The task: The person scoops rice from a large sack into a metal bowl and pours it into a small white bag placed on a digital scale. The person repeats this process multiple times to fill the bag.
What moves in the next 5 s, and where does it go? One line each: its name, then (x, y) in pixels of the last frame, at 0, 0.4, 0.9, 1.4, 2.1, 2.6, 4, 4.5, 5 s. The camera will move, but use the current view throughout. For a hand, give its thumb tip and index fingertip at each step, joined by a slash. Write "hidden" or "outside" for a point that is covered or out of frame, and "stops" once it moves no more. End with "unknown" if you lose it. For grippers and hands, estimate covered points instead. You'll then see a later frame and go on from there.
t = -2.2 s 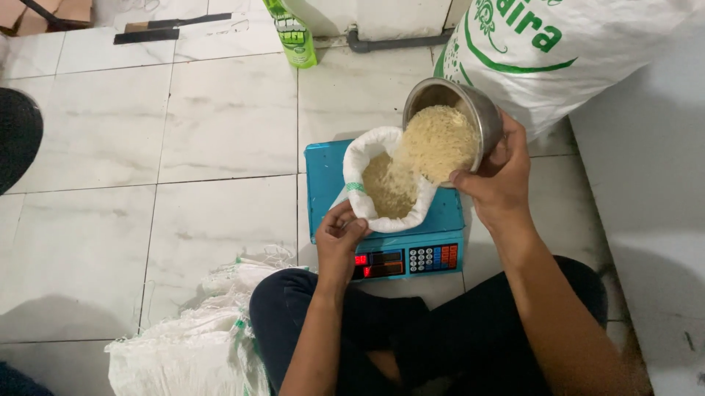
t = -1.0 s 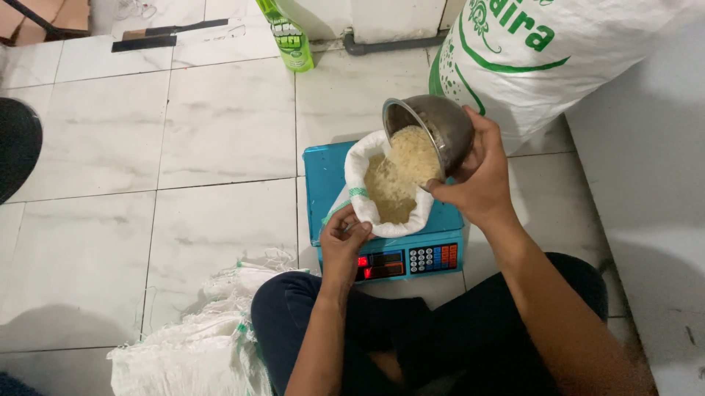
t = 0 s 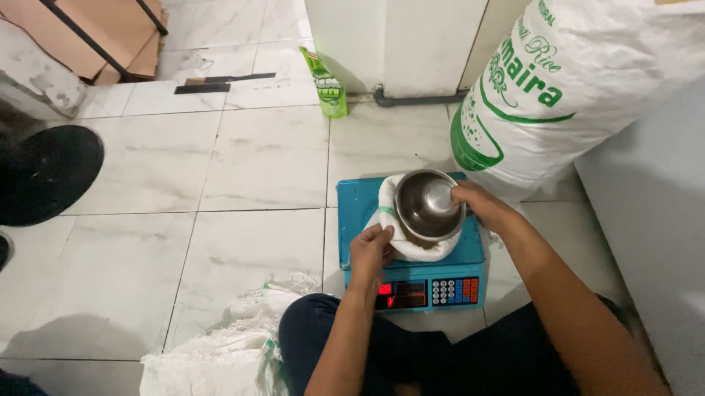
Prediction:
metal bowl: (430, 206) (493, 150) outside outside outside outside (466, 179) stops
small white bag with green stripes: (414, 229) (426, 213) (430, 228) (520, 212) (520, 212) (405, 222) (424, 217) stops
left hand: (394, 227)/(392, 224) (374, 205)/(381, 206) (411, 197)/(381, 200) (657, 15)/outside (496, 168)/(494, 153) (382, 229)/(365, 226) (408, 231)/(400, 225) (415, 237)/(406, 231) (415, 239)/(406, 232)
right hand: (454, 198)/(443, 194) (506, 179)/(485, 156) outside outside outside outside (480, 209)/(487, 172) (468, 215)/(491, 172) (468, 218)/(492, 173)

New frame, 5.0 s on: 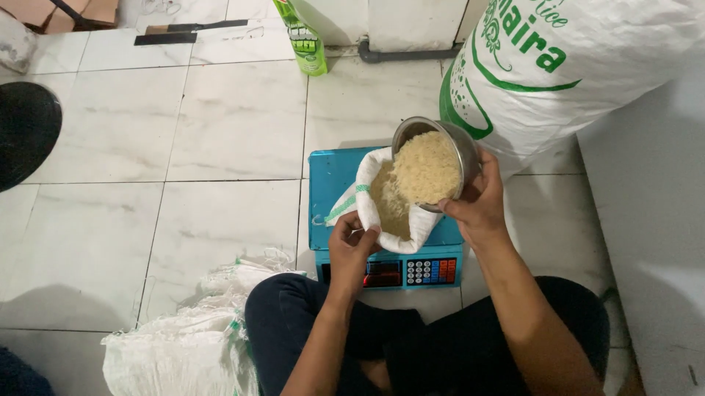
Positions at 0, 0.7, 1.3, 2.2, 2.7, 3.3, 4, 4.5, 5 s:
metal bowl: (436, 163) (431, 165) (432, 166) (426, 164) (423, 164) (402, 178) (420, 159) (442, 157) outside
small white bag with green stripes: (390, 202) (389, 204) (389, 204) (388, 205) (388, 205) (383, 214) (384, 207) (390, 203) (444, 216)
left hand: (378, 226)/(370, 215) (376, 228)/(368, 219) (370, 223)/(365, 217) (363, 213)/(354, 204) (359, 215)/(353, 203) (361, 213)/(349, 203) (350, 186)/(360, 185) (363, 184)/(348, 188) (553, 104)/(591, 39)
right hand: (437, 204)/(469, 151) (428, 208)/(463, 152) (428, 208)/(464, 149) (418, 212)/(459, 147) (414, 213)/(454, 147) (401, 221)/(435, 149) (453, 162)/(430, 151) (478, 169)/(459, 159) outside

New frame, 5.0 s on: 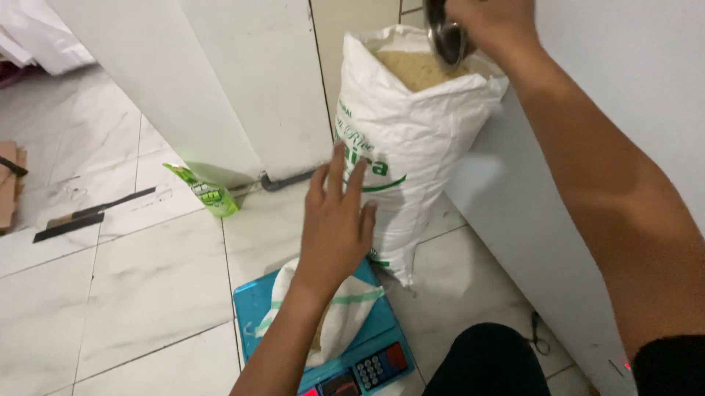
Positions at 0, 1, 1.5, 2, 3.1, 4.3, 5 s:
metal bowl: (447, 29) (424, 57) outside (351, 187) (318, 255) (311, 257) (303, 264)
small white bag with green stripes: (336, 310) (336, 310) (313, 302) (307, 300) (301, 310) stops
left hand: (370, 202)/(366, 161) (330, 240)/(324, 223) (298, 328)/(288, 323) (290, 335)/(287, 319) (289, 341)/(279, 323) (291, 342)/(283, 325) (291, 342)/(284, 326)
right hand: (458, 11)/(476, 5) (462, 43)/(445, 50) outside (385, 227)/(361, 165) (330, 292)/(347, 227) (322, 299)/(335, 226) (316, 305)/(321, 233)

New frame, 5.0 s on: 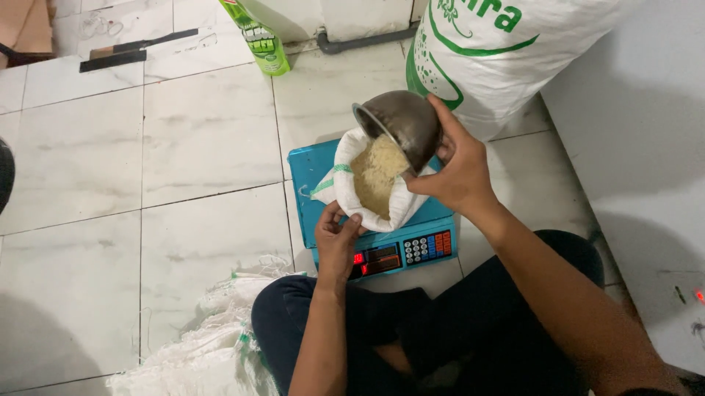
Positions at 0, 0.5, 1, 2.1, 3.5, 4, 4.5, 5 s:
metal bowl: (399, 130) (413, 132) outside outside (412, 137) (413, 132) (413, 128) (412, 127)
left hand: (359, 212)/(349, 197) (360, 212)/(349, 197) (341, 208)/(326, 200) (343, 195)/(332, 184) (342, 205)/(340, 193) stops
right hand: (404, 178)/(430, 94) (425, 180)/(456, 88) outside outside (423, 173)/(442, 135) (418, 173)/(445, 130) (415, 174)/(449, 120) (414, 173)/(448, 118)

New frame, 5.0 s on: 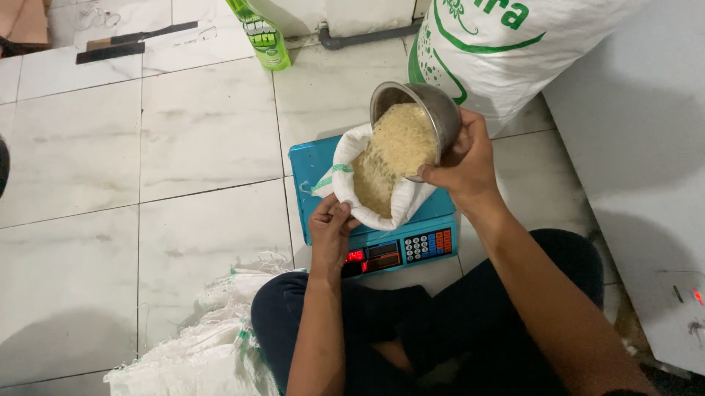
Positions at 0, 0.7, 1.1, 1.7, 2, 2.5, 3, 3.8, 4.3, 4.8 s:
metal bowl: (415, 128) (410, 128) (408, 129) (391, 141) (428, 120) (445, 79) (471, 86) (596, 132) outside outside
small white bag with green stripes: (377, 180) (377, 181) (377, 181) (374, 186) (376, 177) (387, 164) (388, 161) (397, 177) stops
left hand: (345, 203)/(343, 191) (347, 204)/(344, 192) (347, 204)/(346, 193) (347, 205)/(345, 194) (349, 194)/(341, 187) (336, 173)/(342, 169) (331, 164)/(346, 157) (404, 144)/(387, 112) outside (619, 1)/outside
right hand: (417, 173)/(452, 120) (412, 176)/(446, 114) (406, 178)/(442, 110) (397, 190)/(421, 114) (441, 160)/(446, 110) (473, 113)/(442, 83) (495, 121)/(462, 69) (676, 142)/(655, 93) outside outside

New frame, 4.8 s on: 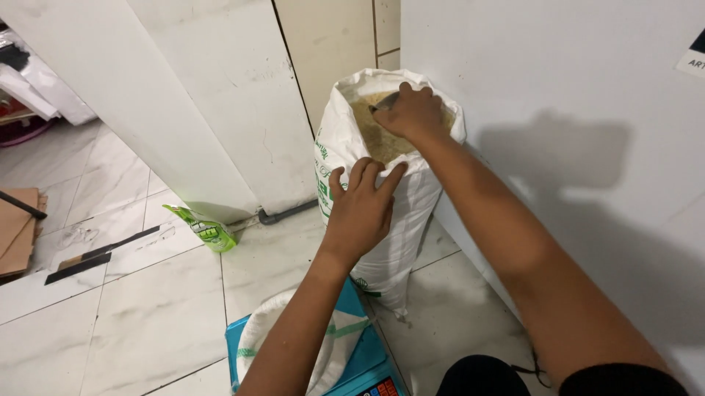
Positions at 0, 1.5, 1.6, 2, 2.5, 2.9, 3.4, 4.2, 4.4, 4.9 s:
metal bowl: (388, 105) hidden (334, 168) (306, 288) (298, 297) (294, 294) (293, 290) (284, 293) (278, 295) (271, 299)
small white bag with green stripes: (314, 341) (298, 340) stops
left hand: (389, 198)/(404, 167) (260, 374)/(256, 371) (259, 377)/(253, 379) (259, 378)/(253, 364) (256, 382)/(251, 366) (223, 379)/(247, 370) (242, 378)/(249, 370) stops

